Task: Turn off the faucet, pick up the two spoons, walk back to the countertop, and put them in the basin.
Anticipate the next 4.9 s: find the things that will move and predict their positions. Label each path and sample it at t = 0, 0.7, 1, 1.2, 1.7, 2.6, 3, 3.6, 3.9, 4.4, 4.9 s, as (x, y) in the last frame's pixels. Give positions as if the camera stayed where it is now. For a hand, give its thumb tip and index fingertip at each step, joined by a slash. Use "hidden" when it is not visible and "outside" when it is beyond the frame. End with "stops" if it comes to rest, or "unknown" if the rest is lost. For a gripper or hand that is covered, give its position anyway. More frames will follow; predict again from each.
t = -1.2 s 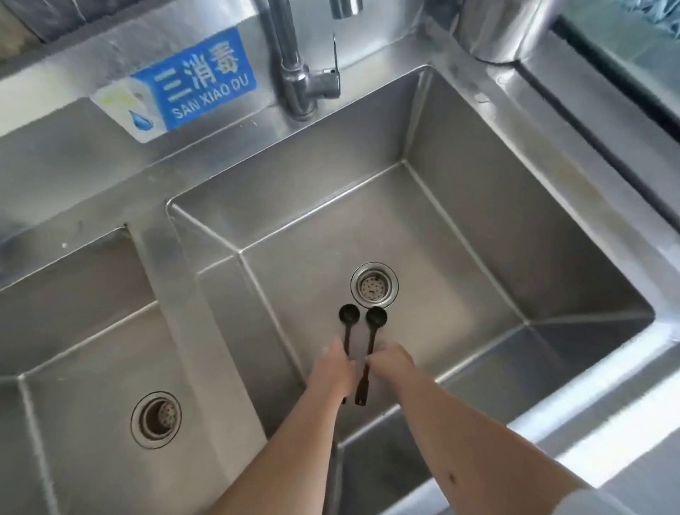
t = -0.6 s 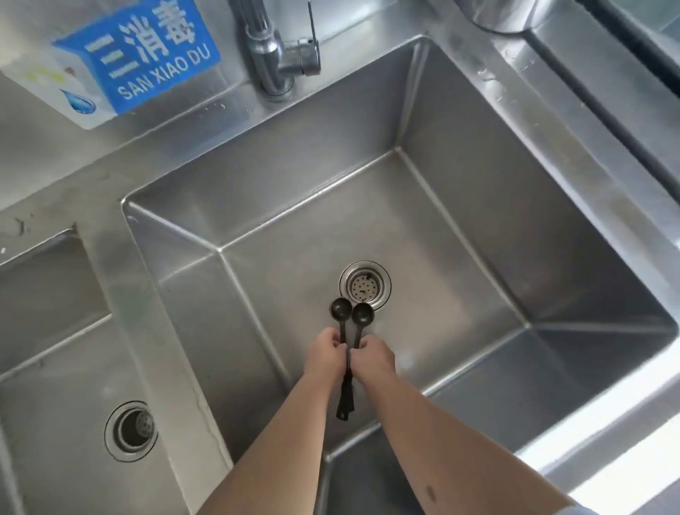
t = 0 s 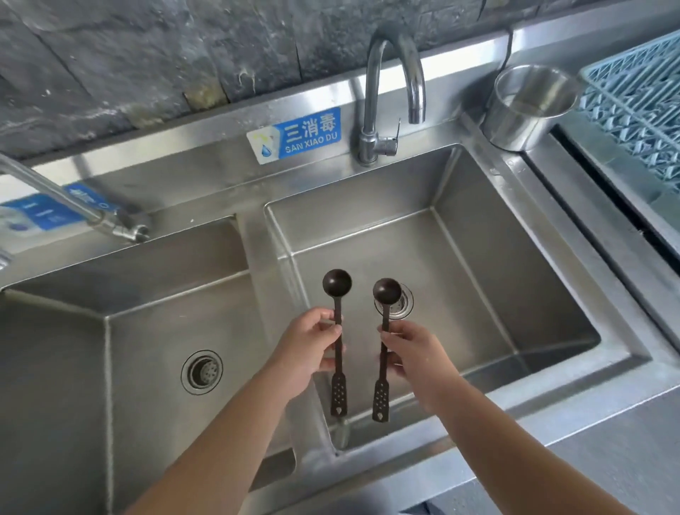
dark brown long-handled spoon: (338, 342) outside outside outside hidden hidden hidden hidden hidden hidden hidden
dark brown long-handled spoon: (384, 349) outside outside outside hidden hidden hidden hidden hidden hidden hidden
left hand: (339, 329)/(344, 321) (183, 495)/(182, 485) outside outside unknown
right hand: (382, 337)/(376, 334) (242, 501)/(230, 508) outside outside unknown

